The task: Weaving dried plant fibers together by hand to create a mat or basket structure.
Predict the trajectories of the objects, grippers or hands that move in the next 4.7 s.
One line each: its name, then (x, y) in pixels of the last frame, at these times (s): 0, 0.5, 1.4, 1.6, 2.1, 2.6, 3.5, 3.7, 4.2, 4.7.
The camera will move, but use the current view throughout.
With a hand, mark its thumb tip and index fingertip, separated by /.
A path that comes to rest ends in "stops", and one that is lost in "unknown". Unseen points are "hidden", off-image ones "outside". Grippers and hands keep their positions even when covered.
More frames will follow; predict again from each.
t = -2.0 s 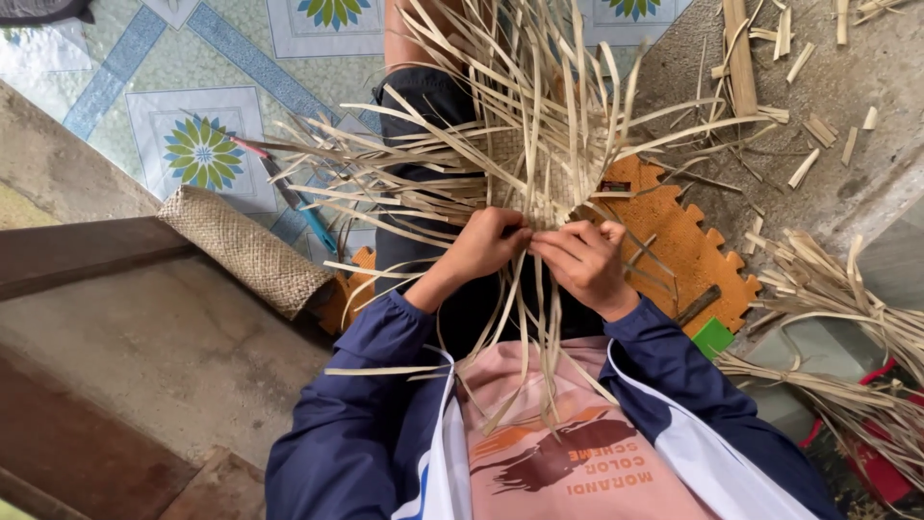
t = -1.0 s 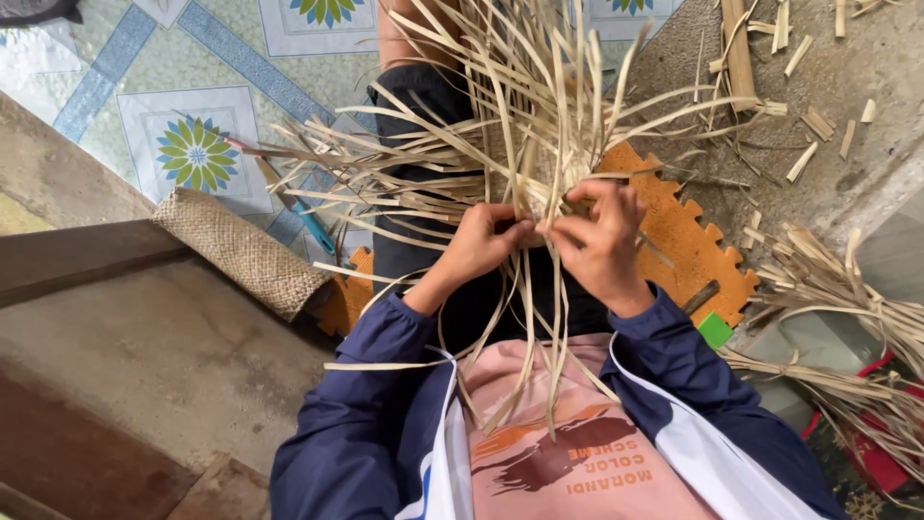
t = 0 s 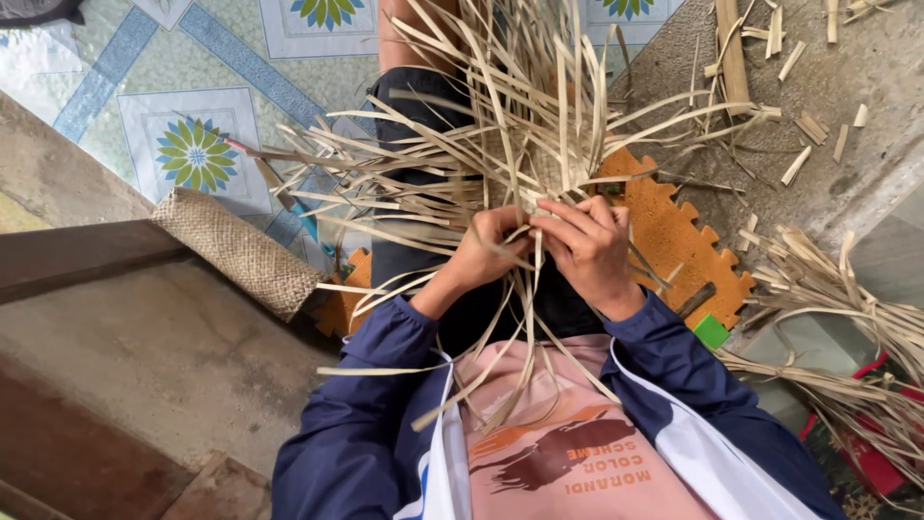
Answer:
left hand: (530, 239)/(536, 238) (536, 241)/(539, 228) (546, 230)/(546, 232) (543, 242)/(544, 239) (549, 243)/(546, 241) (543, 235)/(538, 238) (530, 227)/(518, 190) (555, 247)/(527, 243) (552, 249)/(547, 245) (417, 196)/(406, 194)
right hand: (537, 227)/(536, 218) (539, 234)/(547, 202) (558, 240)/(545, 240) (558, 236)/(552, 240) (562, 193)/(569, 184) (554, 235)/(554, 230) (521, 201)/(511, 203) (526, 158)/(556, 167) (519, 207)/(520, 202) (529, 227)/(528, 226)

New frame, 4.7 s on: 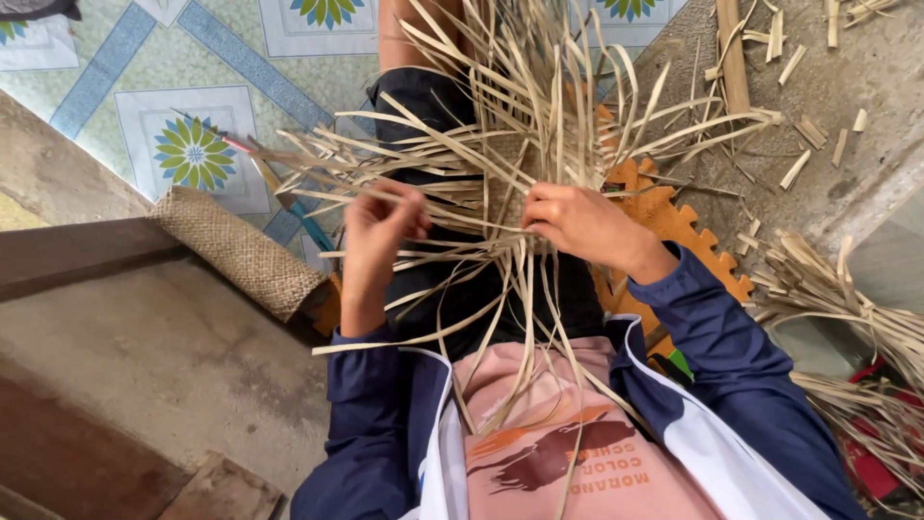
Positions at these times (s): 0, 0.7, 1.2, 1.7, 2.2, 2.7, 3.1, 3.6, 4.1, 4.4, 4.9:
left hand: (420, 197)/(409, 195) (520, 230)/(510, 236) (513, 236)/(513, 242) (516, 239)/(516, 244) (517, 235)/(516, 235) (519, 242)/(523, 247) (532, 246)/(532, 244) (522, 240)/(527, 242) (528, 243)/(532, 243) (540, 251)/(540, 247) (529, 245)/(536, 239)
right hand: (531, 229)/(530, 228) (534, 221)/(526, 220) (529, 219)/(539, 218) (521, 257)/(524, 258) (556, 258)/(551, 245) (535, 247)/(532, 250) (537, 229)/(541, 218) (531, 262)/(535, 265) (543, 250)/(536, 250) (542, 229)/(548, 235) (538, 240)/(560, 222)

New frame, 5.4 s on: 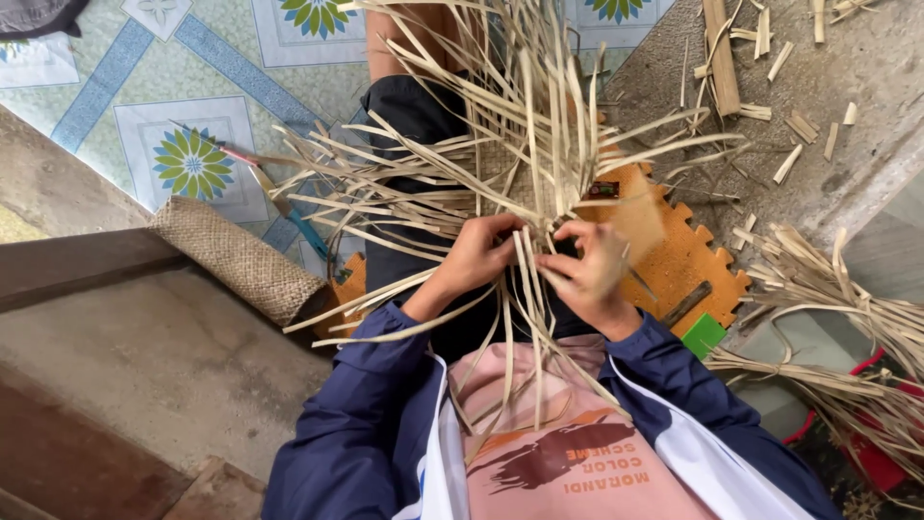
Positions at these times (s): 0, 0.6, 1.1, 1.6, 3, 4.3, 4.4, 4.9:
left hand: (524, 238)/(529, 238) (526, 255)/(536, 252) (545, 256)/(538, 253) (535, 245)/(533, 249) (545, 255)/(541, 253) (522, 220)/(523, 215) (520, 208)/(508, 196) (519, 254)/(527, 244)
right hand: (536, 256)/(544, 262) (539, 232)/(539, 239) (538, 237)/(548, 219) (538, 275)/(545, 281) (535, 247)/(537, 235) (551, 251)/(553, 254) (541, 259)/(545, 264) (492, 254)/(489, 251)

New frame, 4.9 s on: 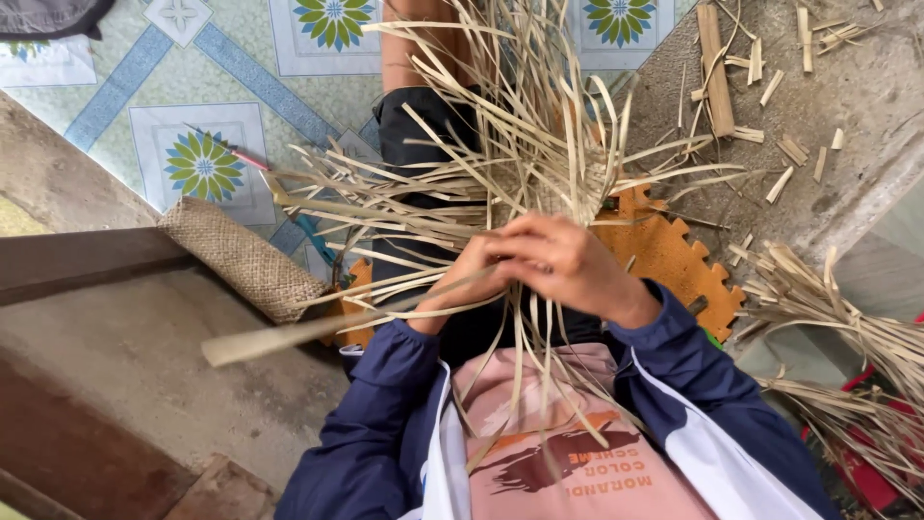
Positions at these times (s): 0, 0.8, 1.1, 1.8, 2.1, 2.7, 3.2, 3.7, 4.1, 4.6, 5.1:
left hand: (526, 262)/(533, 252) (510, 254)/(513, 252) (508, 252)/(509, 254) (515, 256)/(510, 264) (516, 254)/(510, 267) (527, 257)/(529, 257) (523, 250)/(525, 263) (535, 257)/(529, 265) (548, 260)/(537, 267) stops
right hand: (501, 260)/(498, 258) (524, 245)/(535, 238) (522, 246)/(535, 250) (528, 264)/(528, 258) (526, 267)/(524, 257) (528, 240)/(539, 245) (530, 255)/(535, 263) (539, 257)/(543, 261) (548, 241)/(560, 221) (546, 240)/(566, 232) (537, 282)/(549, 282)

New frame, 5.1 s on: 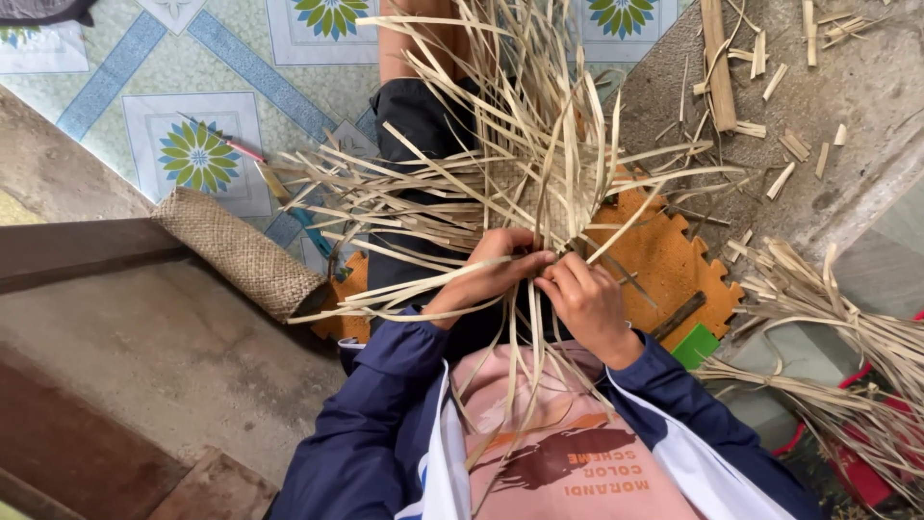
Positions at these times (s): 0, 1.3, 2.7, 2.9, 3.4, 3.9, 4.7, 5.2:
left hand: (549, 258)/(537, 267) (540, 249)/(531, 261) (512, 254)/(504, 259) (514, 251)/(506, 259) (514, 251)/(508, 250) (518, 253)/(514, 239) (528, 255)/(523, 226) (529, 252)/(529, 241)
right hand: (536, 280)/(548, 280) (553, 259)/(556, 247) (518, 239)/(526, 241) (520, 265)/(515, 266) (527, 269)/(516, 258) (528, 260)/(526, 250) (537, 234)/(545, 215) (528, 270)/(539, 274)

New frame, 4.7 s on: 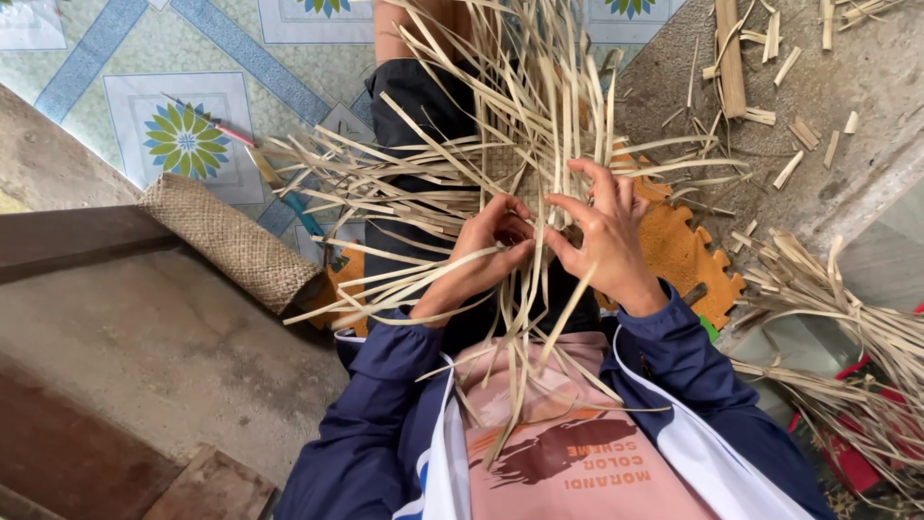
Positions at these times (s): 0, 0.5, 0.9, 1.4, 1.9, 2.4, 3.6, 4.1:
left hand: (532, 249)/(527, 219) (532, 245)/(533, 234) (533, 248)/(532, 231) (536, 246)/(534, 232) (528, 237)/(528, 224) (533, 251)/(537, 223) (540, 251)/(536, 246) (536, 253)/(535, 250)
right hand: (542, 227)/(550, 208) (532, 264)/(543, 267) (544, 261)/(540, 260) (532, 216)/(548, 226) (534, 248)/(556, 258) (553, 251)/(549, 231) (551, 244)/(555, 227) (555, 240)/(557, 228)

